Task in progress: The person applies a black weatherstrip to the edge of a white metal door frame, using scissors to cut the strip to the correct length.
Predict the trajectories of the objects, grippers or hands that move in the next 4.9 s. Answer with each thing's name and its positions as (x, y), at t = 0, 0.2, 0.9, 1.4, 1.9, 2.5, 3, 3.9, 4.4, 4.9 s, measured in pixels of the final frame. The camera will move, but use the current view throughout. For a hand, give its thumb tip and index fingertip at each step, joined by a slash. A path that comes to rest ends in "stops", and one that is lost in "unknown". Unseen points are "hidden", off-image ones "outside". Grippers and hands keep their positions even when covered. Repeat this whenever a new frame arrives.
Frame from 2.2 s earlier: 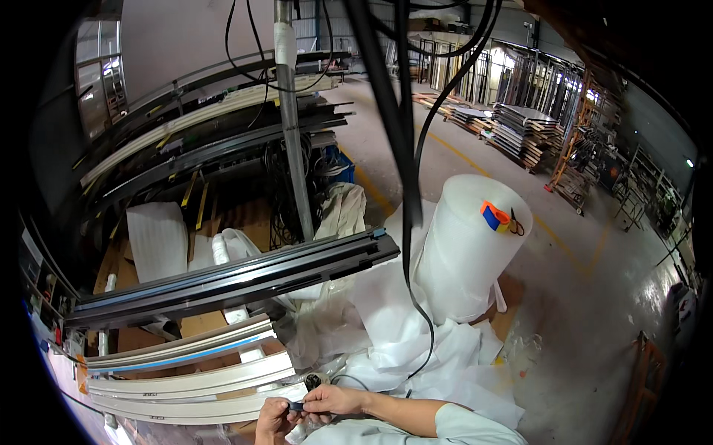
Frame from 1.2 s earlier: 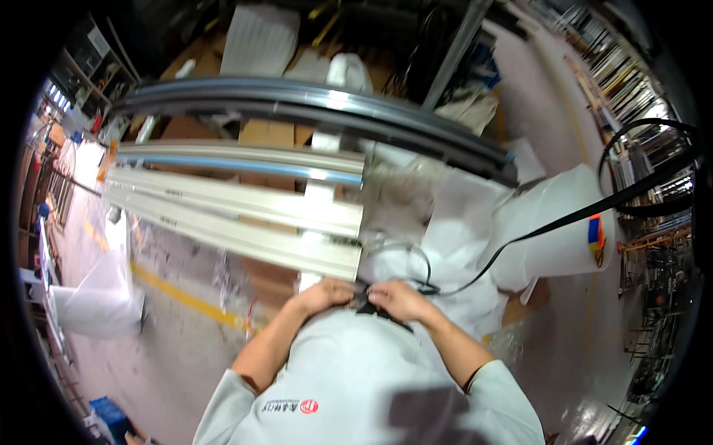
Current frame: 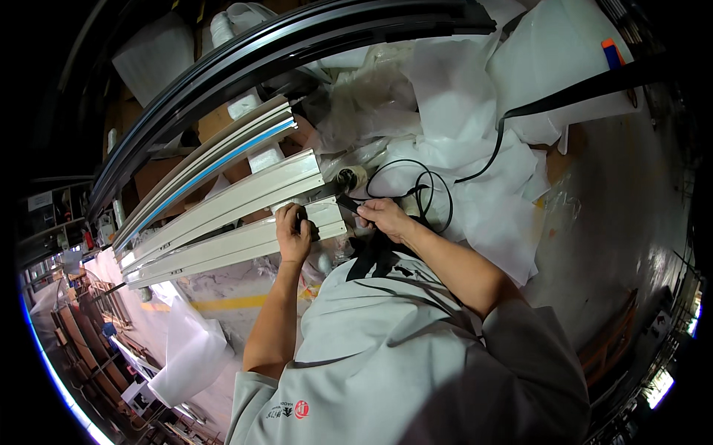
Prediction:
black rubber weatherstrip: (429, 178) (428, 179) (430, 177) (428, 177) (425, 179) (442, 185) (441, 186) (430, 189) (434, 220) (467, 190)
white metal door frame profile: (221, 251) (221, 249) (223, 249) (223, 250) (223, 251) (221, 252) (192, 259) (172, 271) (177, 263) (185, 264)
left hand: (302, 222)/(300, 208) (302, 221)/(300, 207) (301, 221)/(298, 207) (301, 221)/(298, 206) (301, 221)/(298, 205) (303, 221)/(300, 207) (346, 215)/(335, 191) (352, 219)/(346, 203) stops
right hand: (358, 209)/(361, 220) (359, 211)/(360, 221) (358, 211)/(358, 221) (356, 216)/(357, 227) (351, 219)/(351, 227) (352, 214)/(357, 211) (348, 206)/(354, 199) (388, 203)/(394, 201) (463, 236)/(470, 233) (552, 200)/(549, 193)

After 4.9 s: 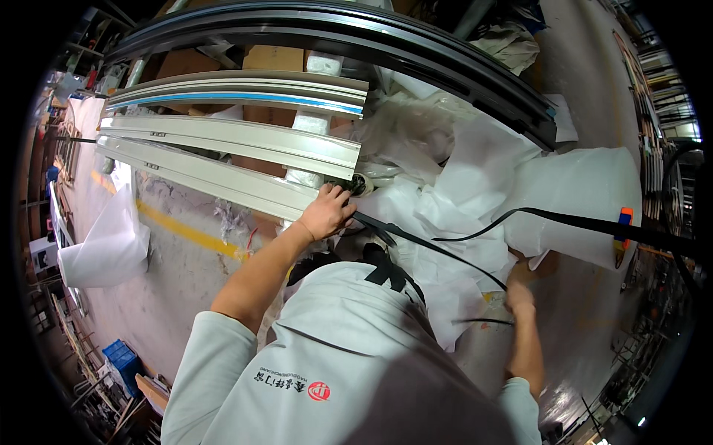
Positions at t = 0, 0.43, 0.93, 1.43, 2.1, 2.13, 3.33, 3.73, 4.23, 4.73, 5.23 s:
black rubber weatherstrip: (446, 254) (434, 241) (433, 234) (443, 236) (444, 238) (441, 239) (387, 218) (390, 209) (386, 208) stops
white metal door frame profile: (195, 174) (198, 177) (186, 171) (184, 177) (181, 173) (180, 173) stops
left hand: (351, 222)/(352, 208) (346, 221)/(351, 206) (351, 225)/(356, 204) (351, 224)/(352, 211) (354, 225)/(358, 208) (355, 225)/(357, 208) (364, 220)/(360, 208) stops
right hand: (509, 299)/(509, 293) (369, 225)/(373, 236) (360, 215)/(367, 216) (387, 223)/(394, 230) (377, 221)/(383, 228) (372, 219)/(378, 225) (416, 224)/(420, 229) (417, 221)/(423, 223) (414, 222)/(419, 224) (391, 211)/(395, 216) (407, 215)/(411, 216)

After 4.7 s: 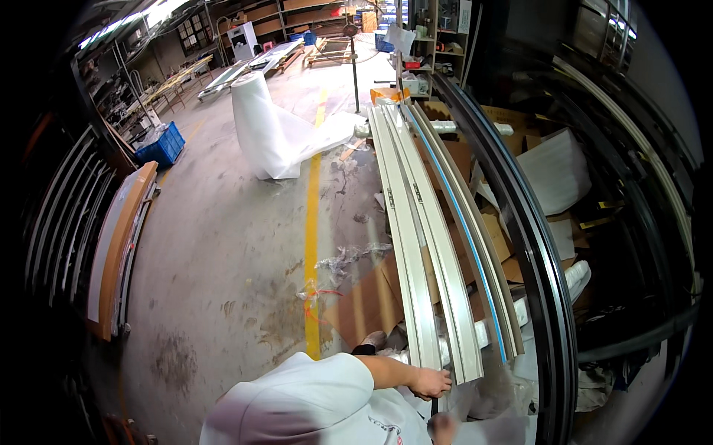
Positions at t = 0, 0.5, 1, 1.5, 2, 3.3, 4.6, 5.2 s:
right hand: (441, 415)/(435, 418) (441, 425)/(439, 427) (437, 432)/(433, 432) (440, 408)/(437, 410) (446, 428)/(445, 427) (447, 415)/(443, 421) (441, 420)/(442, 416) (444, 421)/(439, 424)

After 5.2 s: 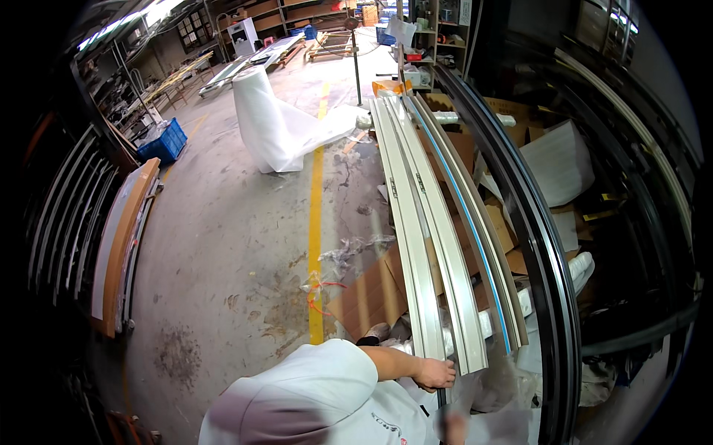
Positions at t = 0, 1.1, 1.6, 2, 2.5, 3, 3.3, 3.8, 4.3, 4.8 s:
right hand: (447, 413)/(443, 416) (447, 412)/(445, 414) (442, 410)/(437, 413) (443, 422)/(439, 425) (439, 420)/(438, 422) (439, 404)/(435, 409) (442, 411)/(437, 416) (442, 403)/(438, 407) (442, 397)/(436, 401) (440, 393)/(435, 396)

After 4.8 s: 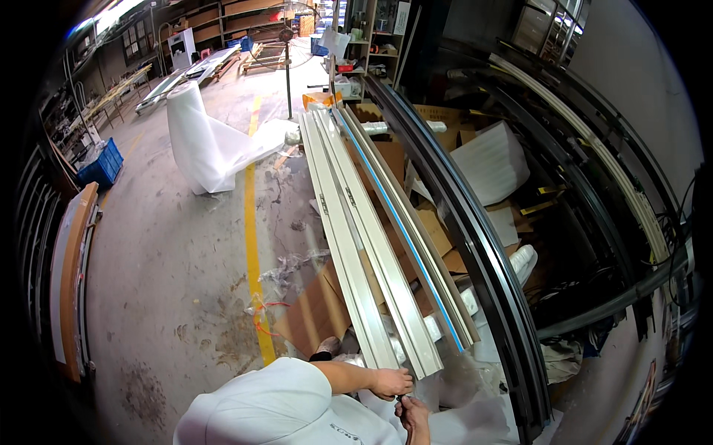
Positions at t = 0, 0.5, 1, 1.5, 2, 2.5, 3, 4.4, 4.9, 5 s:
white metal door frame profile: (336, 236) (337, 235) (338, 239) (336, 236) (335, 216) (330, 210) (325, 206) (359, 183) stops
white metal door frame profile: (368, 228) (368, 228) (368, 228) (368, 228) (368, 228) (368, 228) (368, 228) (368, 228) (357, 218) (356, 219)
left hand: (393, 398)/(404, 392) (392, 398)/(407, 391) (393, 396)/(406, 390) (395, 394)/(405, 388) (383, 398)/(401, 392) (309, 293)/(311, 297) (283, 213)/(288, 219) (341, 154)/(334, 163) stops
right hand: (404, 398)/(400, 402) (398, 391)/(396, 396) (400, 393)/(397, 397) (401, 389)/(398, 392) (424, 399)/(423, 401) (344, 282)/(361, 271) (325, 243)/(337, 220) (375, 245)/(400, 223) stops

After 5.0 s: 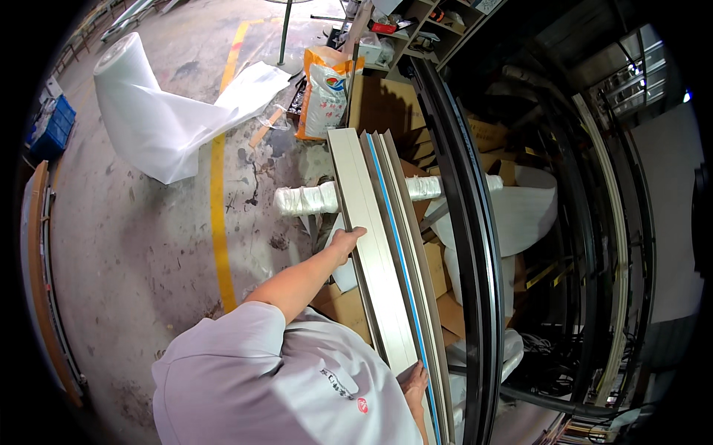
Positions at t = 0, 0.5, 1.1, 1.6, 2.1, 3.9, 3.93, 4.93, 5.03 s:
white metal door frame profile: (387, 300) (379, 300) (359, 315) (356, 319) (356, 349) (391, 351) (391, 351) (392, 358) (392, 358)
white metal door frame profile: (365, 300) (360, 301) hidden hidden hidden (349, 367) stops
small dark scissors: hidden hidden hidden (300, 147) (307, 120) (327, 154) (329, 157) (302, 251) (302, 247)
left hand: (364, 229)/(352, 236) (363, 230)/(356, 233) (342, 253)/(345, 253) (301, 152)/(298, 153) (296, 134)/(289, 139) (325, 153)/(320, 150) (328, 159)/(324, 155) (304, 260)/(304, 253) (303, 255)/(301, 250)
right hand: (392, 382)/(422, 362) (387, 384)/(416, 362) (376, 391)/(395, 384) (361, 398)/(395, 385) (360, 390)/(380, 384) (400, 350)/(400, 357) (396, 351)/(399, 357) (421, 340)/(448, 335) (422, 340)/(449, 334)

